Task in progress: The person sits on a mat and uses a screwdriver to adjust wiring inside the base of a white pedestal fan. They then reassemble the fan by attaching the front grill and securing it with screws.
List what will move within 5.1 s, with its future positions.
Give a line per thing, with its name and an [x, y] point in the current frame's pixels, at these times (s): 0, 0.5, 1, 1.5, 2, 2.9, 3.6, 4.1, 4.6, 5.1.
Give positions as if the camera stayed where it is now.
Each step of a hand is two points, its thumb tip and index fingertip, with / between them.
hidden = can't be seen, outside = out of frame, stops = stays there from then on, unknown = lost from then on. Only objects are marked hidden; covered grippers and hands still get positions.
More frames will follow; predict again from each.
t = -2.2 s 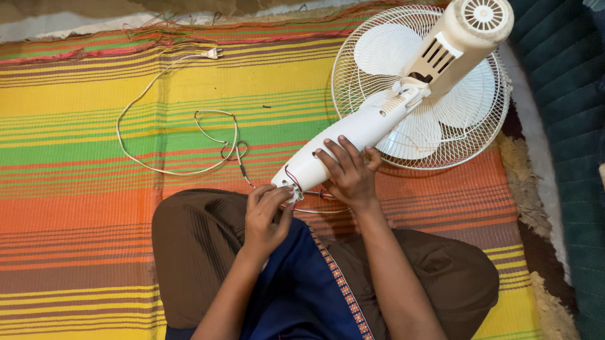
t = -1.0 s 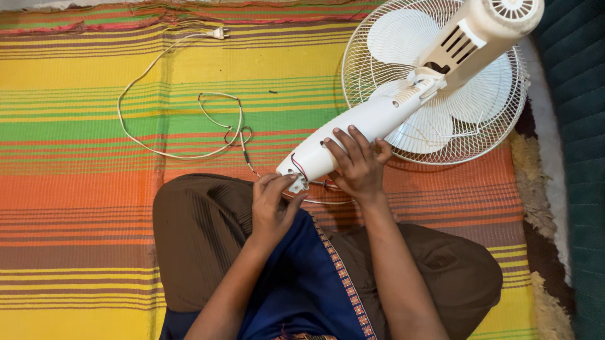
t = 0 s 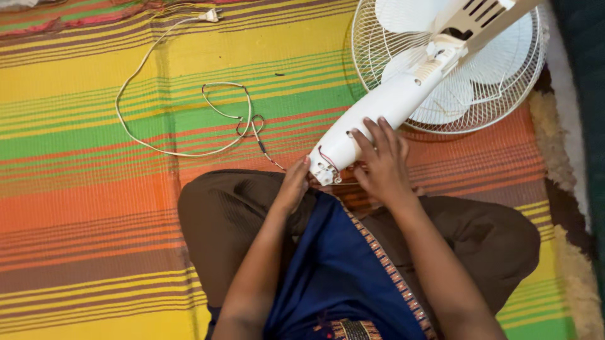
white pedestal fan: [437, 59] [419, 67] [410, 72] [412, 73] [412, 74] [411, 75] [415, 73] [413, 70] [411, 71] [418, 72]
white power cord with plug: [192, 156] [192, 156] [180, 155] stops
left hand: [306, 158]/[320, 156] [310, 160]/[321, 154] [309, 163]/[320, 154] [313, 167]/[322, 159] [316, 168]/[320, 152] stops
right hand: [361, 165]/[356, 135] [316, 189]/[320, 172] [312, 182]/[330, 183] [318, 187]/[335, 181] [336, 175]/[325, 205] [328, 182]/[321, 202] [325, 185]/[336, 191] [331, 175]/[322, 192] [326, 177]/[340, 187] [337, 173]/[326, 196]

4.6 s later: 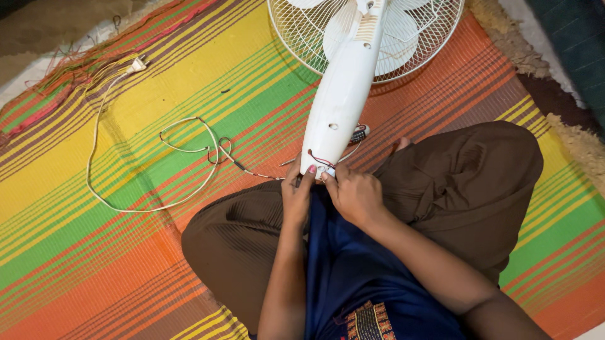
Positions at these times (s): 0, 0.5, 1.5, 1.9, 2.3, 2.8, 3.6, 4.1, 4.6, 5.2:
white pedestal fan: [364, 36] [370, 33] [369, 25] [366, 25] [366, 21] [371, 22] [378, 23] [392, 22] [369, 13] [401, 4]
white power cord with plug: [174, 205] [179, 203] [179, 199] [177, 198] [176, 197] [177, 197] [176, 202] [189, 201] [202, 210] [195, 195]
left hand: [313, 169]/[308, 151] [314, 167]/[308, 150] [316, 167]/[308, 150] [315, 166]/[308, 150] [314, 165]/[307, 150] [313, 165]/[306, 149] [322, 169]/[310, 148] [330, 170]/[314, 146] [269, 155]/[269, 144] [290, 180]/[320, 159]
right hand: [323, 174]/[340, 177] [331, 164]/[330, 190] [330, 170]/[333, 181] [327, 167]/[329, 187] [322, 177]/[340, 174] [321, 173]/[330, 177] [327, 185]/[327, 168] [328, 171]/[329, 145] [361, 167]/[356, 164] [315, 210]/[310, 219]

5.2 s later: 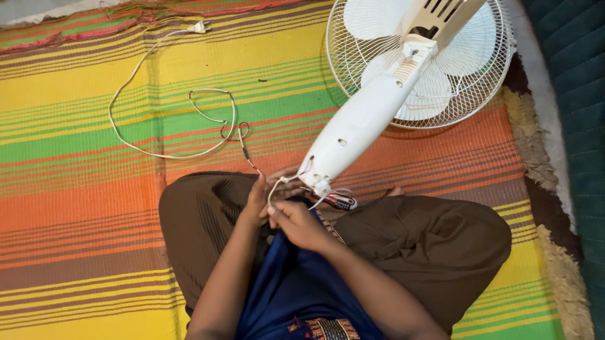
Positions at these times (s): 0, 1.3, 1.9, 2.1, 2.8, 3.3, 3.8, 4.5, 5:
white pedestal fan: [410, 64] [386, 76] [390, 77] [390, 72] [397, 60] [405, 62] [403, 57] stops
white power cord with plug: [180, 158] [170, 158] [170, 160] [172, 157] [192, 150] stops
left hand: [260, 175]/[297, 169] [281, 168]/[284, 162] [289, 166]/[288, 162] [286, 170]/[276, 153] [318, 124]/[312, 108] [389, 74]/[400, 49] [395, 59]/[381, 64] [394, 51]/[386, 55] [397, 60]/[399, 52]
right hand: [271, 211]/[265, 218] [321, 179]/[331, 173] [323, 170]/[326, 164] [317, 186]/[328, 160] [382, 123]/[385, 113] [395, 100]/[397, 92] [368, 108]/[380, 93] stops

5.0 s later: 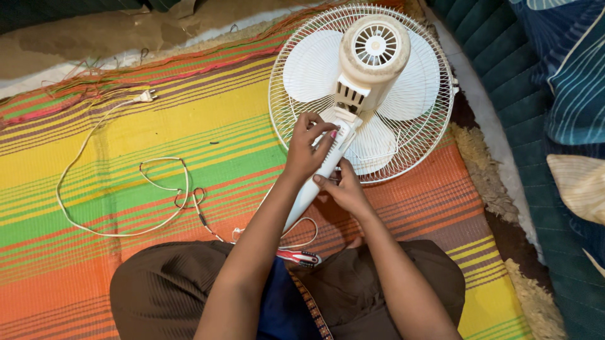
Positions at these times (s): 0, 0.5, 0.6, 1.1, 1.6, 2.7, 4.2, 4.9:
left hand: [332, 135]/[333, 128] [331, 134]/[314, 133] [329, 134]/[316, 131] [329, 138]/[326, 122] [331, 132]/[324, 125] [334, 122]/[328, 123] [330, 111]/[324, 119] [317, 180]/[308, 141]
right hand: [316, 178]/[327, 157] [318, 181]/[328, 156] [319, 181]/[327, 160] [316, 177]/[326, 158] [320, 180]/[328, 162] [318, 179]/[327, 154] [312, 178]/[323, 159] [309, 248]/[310, 240]

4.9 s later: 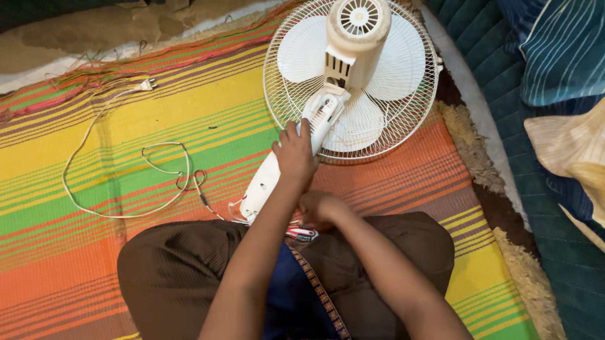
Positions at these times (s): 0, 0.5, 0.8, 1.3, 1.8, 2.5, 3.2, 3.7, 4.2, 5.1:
white pedestal fan: [329, 102] [318, 101] [313, 102] [311, 101] [310, 96] [218, 121] [276, 119] stops
screwdriver with flag-pattern handle: [296, 233] [285, 229] [293, 213] [399, 141] [426, 132] [492, 115] [488, 153] [502, 183] [529, 149] [449, 159]
left hand: [313, 157]/[303, 119] [294, 148]/[290, 110] [290, 152]/[284, 113] [292, 146]/[282, 111] [289, 142]/[272, 108] [201, 157]/[185, 131] [472, 263]/[475, 209] [464, 208]/[448, 162] [483, 168]/[459, 129] [434, 130]/[422, 102]
right hand: [307, 225]/[308, 218] [297, 241]/[295, 225] [303, 227]/[300, 209] [388, 150]/[395, 141] [394, 142]/[403, 139] [436, 122]/[443, 122] [442, 155]/[458, 161] [444, 188]/[446, 184] [459, 163]/[465, 145] [401, 185]/[406, 176]

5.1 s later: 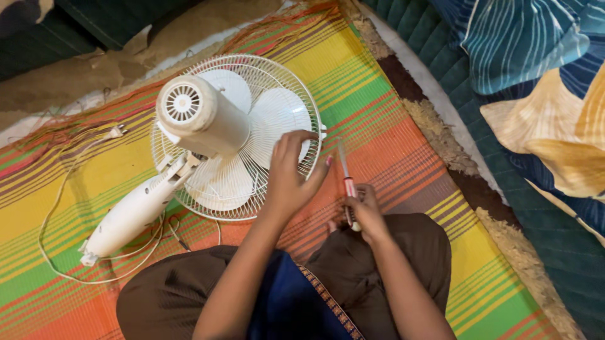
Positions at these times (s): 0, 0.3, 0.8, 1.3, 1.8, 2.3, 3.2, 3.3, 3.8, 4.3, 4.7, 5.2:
white pedestal fan: [186, 162] [188, 161] [186, 142] [178, 127] [178, 126] [187, 135] [192, 149] [194, 148] [197, 150] [192, 151] [193, 151] [191, 146]
screwdriver with flag-pattern handle: [349, 186] [349, 186] [346, 176] [343, 152] [340, 149] [338, 159] [335, 164] [335, 163] [333, 164] [320, 167] [324, 163] [326, 158]
left hand: [329, 159]/[315, 133] [300, 178]/[311, 140] [311, 163]/[310, 115] [299, 152]/[298, 94] [299, 152]/[300, 96] [306, 157]/[305, 107] [304, 164]/[307, 129] [302, 169]/[304, 134] [244, 207]/[244, 182] [247, 207]/[240, 183] [248, 205]/[237, 182] [297, 158]/[289, 129]
right hand: [346, 198]/[353, 187] [344, 193]/[353, 186] [343, 186]/[353, 177] [342, 167]/[347, 151] [341, 163]/[346, 148] [343, 158]/[332, 164] [326, 170]/[337, 161] [326, 170]/[337, 163] [328, 165]/[329, 163] [315, 170]/[325, 158] [319, 169]/[327, 155] [323, 166]/[333, 164]

